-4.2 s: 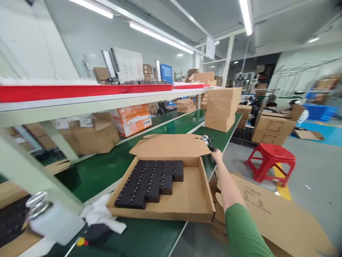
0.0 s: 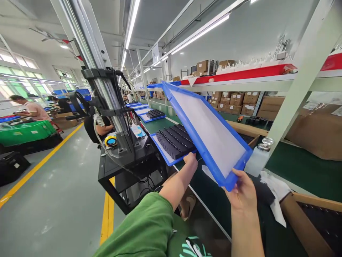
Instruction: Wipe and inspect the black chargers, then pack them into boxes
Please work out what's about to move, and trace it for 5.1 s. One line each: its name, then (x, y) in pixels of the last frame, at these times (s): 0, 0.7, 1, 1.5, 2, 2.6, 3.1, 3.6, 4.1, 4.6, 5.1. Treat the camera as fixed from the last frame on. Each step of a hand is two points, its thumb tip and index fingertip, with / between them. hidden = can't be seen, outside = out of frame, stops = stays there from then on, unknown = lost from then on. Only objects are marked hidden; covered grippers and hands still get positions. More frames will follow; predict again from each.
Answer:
bunch of three black chargers: hidden hidden hidden hidden (183, 160) (182, 151) (181, 154) (190, 159) (206, 183) (197, 172) (197, 172)
empty blue tray with white liner: (206, 132) (186, 122) (167, 126) (159, 126) stops
blue tray full of black chargers: hidden (176, 147) (177, 142) (170, 147) (176, 142) (180, 140) stops
white wiping cloth: hidden hidden hidden (213, 169) (213, 169) (213, 169) (213, 169) (213, 169) (213, 169) (213, 169) (241, 166)
right hand: (230, 169)/(235, 175) (181, 122)/(181, 124) (163, 117)/(164, 118) (160, 113)/(161, 114) (180, 167)/(185, 169) (178, 155)/(186, 148) (175, 155)/(183, 150) (184, 159)/(197, 154) (200, 186)/(214, 180) (220, 175)/(220, 170) (240, 168)/(243, 174)

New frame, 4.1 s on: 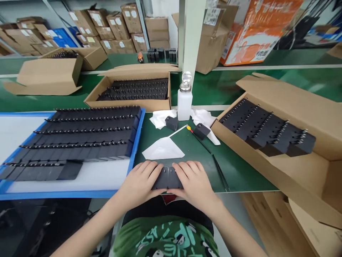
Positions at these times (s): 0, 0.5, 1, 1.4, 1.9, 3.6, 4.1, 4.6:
bunch of three black chargers: (168, 178) (151, 178) stops
white wiping cloth: (163, 150) (163, 150) (189, 130) (186, 79) (199, 83) (245, 179) (156, 179) (200, 183)
white pump bottle with metal lid: (185, 101) (185, 101) (185, 101) (183, 102) (191, 91) (184, 104) stops
left hand: (167, 188)/(162, 168) (142, 200)/(130, 165) (117, 179)/(115, 163) (183, 108)/(179, 98) (194, 97)/(192, 86) (173, 118)/(170, 92) (144, 187)/(140, 157) (143, 185)/(138, 157)
right hand: (166, 190)/(173, 165) (176, 156)/(170, 148) (190, 133)/(194, 136) (189, 83)/(192, 79) (202, 84)/(204, 82) (247, 185)/(248, 177) (165, 198)/(158, 183) (203, 203)/(193, 182)

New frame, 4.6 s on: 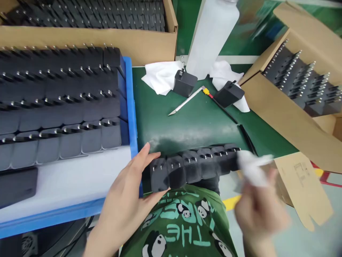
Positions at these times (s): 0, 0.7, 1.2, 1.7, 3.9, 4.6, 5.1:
white wiping cloth: (254, 168) (158, 192) (147, 185) (136, 179) (246, 161) (188, 182) (213, 163)
left hand: (164, 182)/(147, 145) (154, 183)/(145, 146) (159, 187)/(142, 148) (221, 194)/(241, 182) (162, 194)/(144, 150) (158, 185)/(148, 148) (165, 185)/(153, 145)
right hand: (248, 186)/(248, 170) (179, 203)/(167, 187) unknown

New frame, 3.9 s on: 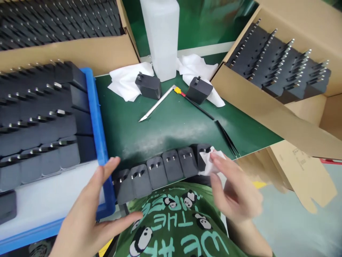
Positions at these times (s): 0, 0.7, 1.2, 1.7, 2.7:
white wiping cloth: (213, 163) (146, 193) (178, 168) (196, 179) (139, 187)
left hand: (132, 204)/(101, 167) (126, 196)/(105, 163) (133, 195)/(108, 160) (132, 197)/(109, 162) (136, 188)/(120, 153)
right hand: (210, 172)/(214, 162) (160, 217)/(140, 213) (182, 187)/(162, 176) (195, 196)/(172, 193) (147, 208)/(130, 202)

